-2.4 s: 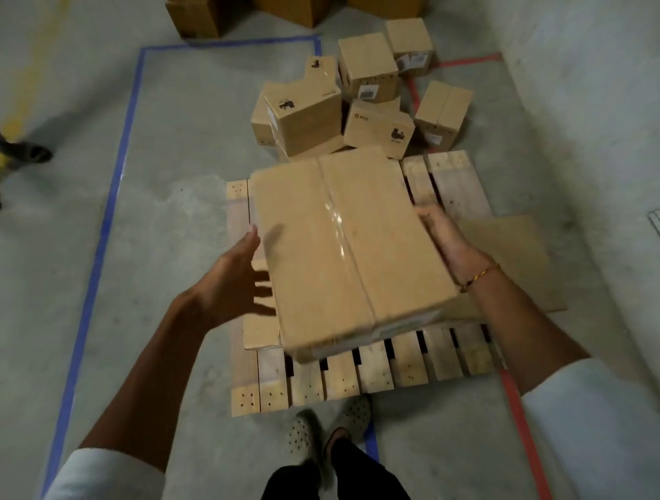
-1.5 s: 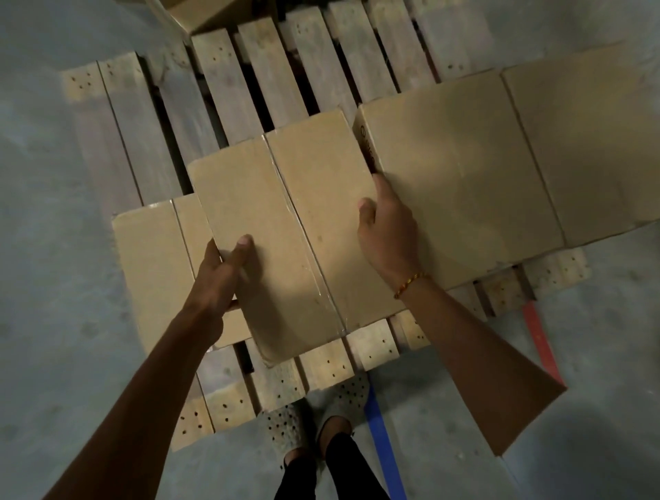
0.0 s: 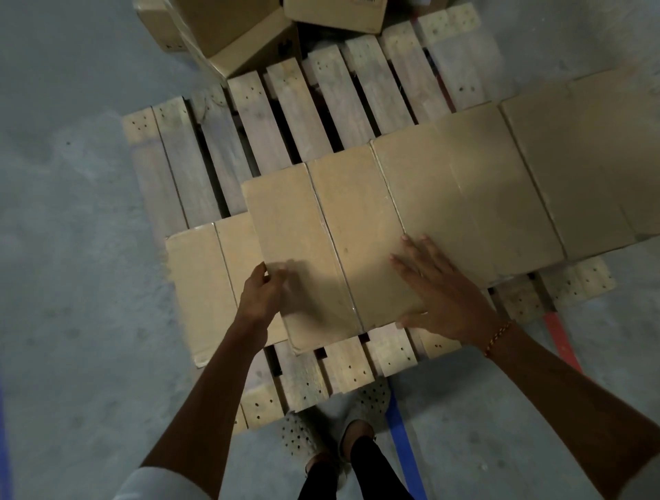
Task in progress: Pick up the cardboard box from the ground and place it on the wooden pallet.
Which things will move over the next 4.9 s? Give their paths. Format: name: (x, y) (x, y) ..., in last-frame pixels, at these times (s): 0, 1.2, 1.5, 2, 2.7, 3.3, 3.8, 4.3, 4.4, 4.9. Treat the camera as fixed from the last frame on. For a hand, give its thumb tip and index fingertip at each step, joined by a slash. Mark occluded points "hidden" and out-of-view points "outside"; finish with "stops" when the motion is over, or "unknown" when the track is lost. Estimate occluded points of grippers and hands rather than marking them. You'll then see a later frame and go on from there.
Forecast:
taped brown cardboard box: (330, 247) (347, 254) stops
brown PICO cardboard box with labels: (222, 21) (222, 21) (222, 21) (222, 21) (222, 21) outside outside outside outside outside
left hand: (282, 264)/(282, 263) outside outside outside outside outside outside outside outside outside
right hand: (392, 318)/(395, 257) outside outside outside outside outside outside outside outside unknown

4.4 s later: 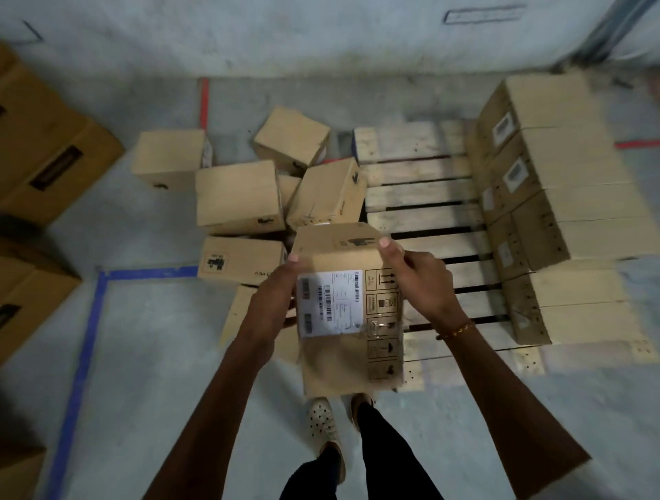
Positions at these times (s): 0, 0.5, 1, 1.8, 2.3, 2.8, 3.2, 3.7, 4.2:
brown PICO cardboard box with labels: (345, 304) (374, 233) (541, 74) outside outside outside outside (615, 308) (601, 300)
left hand: (292, 256)/(313, 269) (318, 258)/(322, 248) (352, 182)/(387, 175) outside outside outside outside (609, 343)/(603, 351) (588, 326)/(580, 332)
right hand: (383, 239)/(386, 281) (409, 255)/(415, 227) outside outside outside outside outside (651, 274)/(630, 257) outside

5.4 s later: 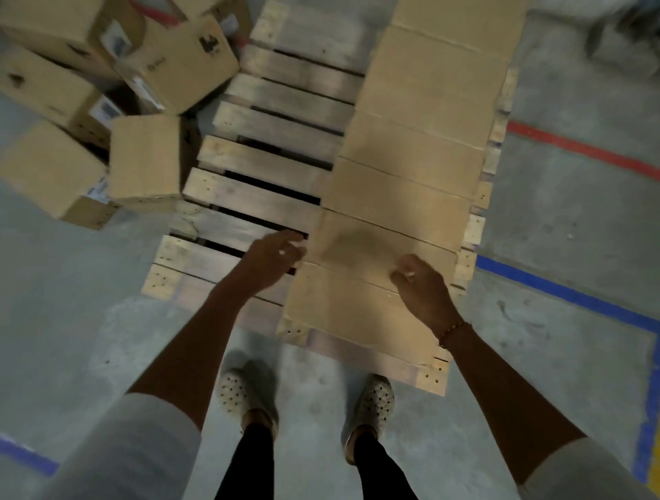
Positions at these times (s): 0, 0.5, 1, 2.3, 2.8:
brown cardboard box with shipping label: (57, 173) (57, 173) (57, 173) outside outside
left hand: (303, 248)/(303, 240) (8, 339)/(26, 332) outside outside outside
right hand: (390, 274)/(391, 266) (143, 312)/(138, 312) outside/(10, 255) outside/(7, 118) outside

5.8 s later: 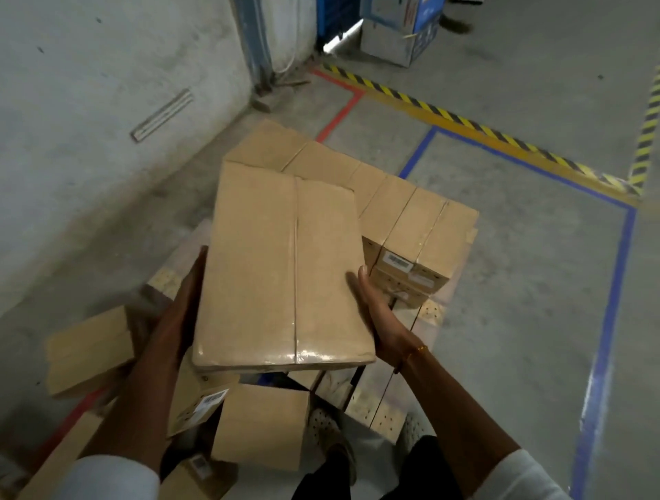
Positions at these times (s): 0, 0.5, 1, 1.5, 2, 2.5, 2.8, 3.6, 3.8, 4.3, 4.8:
brown cardboard box with shipping label: hidden (342, 287) (372, 319) (367, 352) (369, 338) (366, 336) (372, 329) (406, 311) stops
taped brown cardboard box: (262, 425) (262, 425) (262, 425) (262, 425) (262, 425) (262, 425) (262, 425) (262, 425) (259, 422) (264, 431) (247, 404)

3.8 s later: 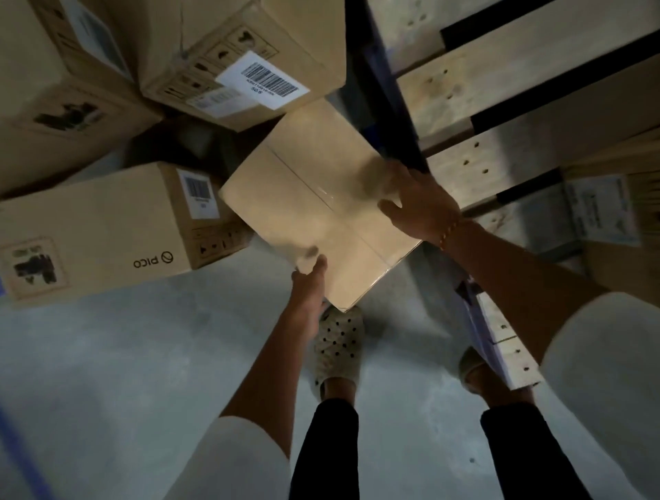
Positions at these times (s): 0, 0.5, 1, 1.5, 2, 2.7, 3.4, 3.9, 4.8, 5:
taped brown cardboard box: (325, 203) (356, 237) (417, 147) outside outside (647, 272) (607, 251) (590, 234) (620, 196) (615, 194)
left hand: (322, 256)/(308, 269) (215, 177)/(247, 217) unknown
right hand: (383, 204)/(393, 168) (420, 164)/(409, 168) unknown

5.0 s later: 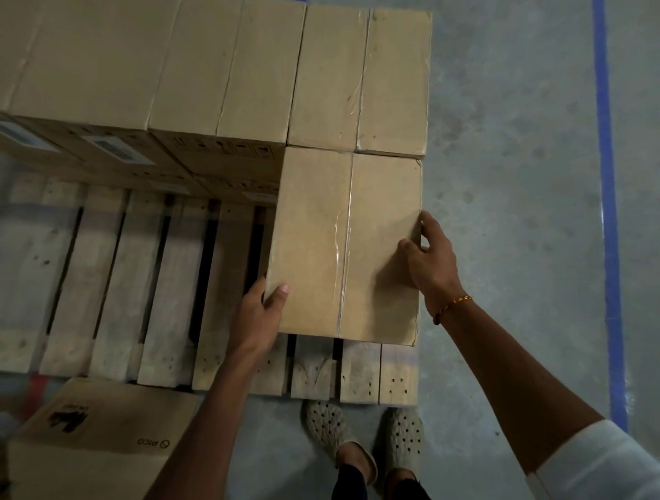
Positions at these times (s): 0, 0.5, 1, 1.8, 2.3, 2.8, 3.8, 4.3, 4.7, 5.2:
taped brown cardboard box: (346, 245) (387, 182) stops
dented PICO cardboard box with barcode labels: (98, 438) (98, 438) (98, 438) (93, 473) outside outside (269, 285) (300, 258) (303, 257) (260, 312)
left hand: (284, 284)/(275, 278) (261, 397)/(257, 386) outside outside outside unknown
right hand: (407, 240)/(423, 212) (414, 357)/(400, 361) (174, 486)/(182, 483) outside/(73, 474) outside unknown

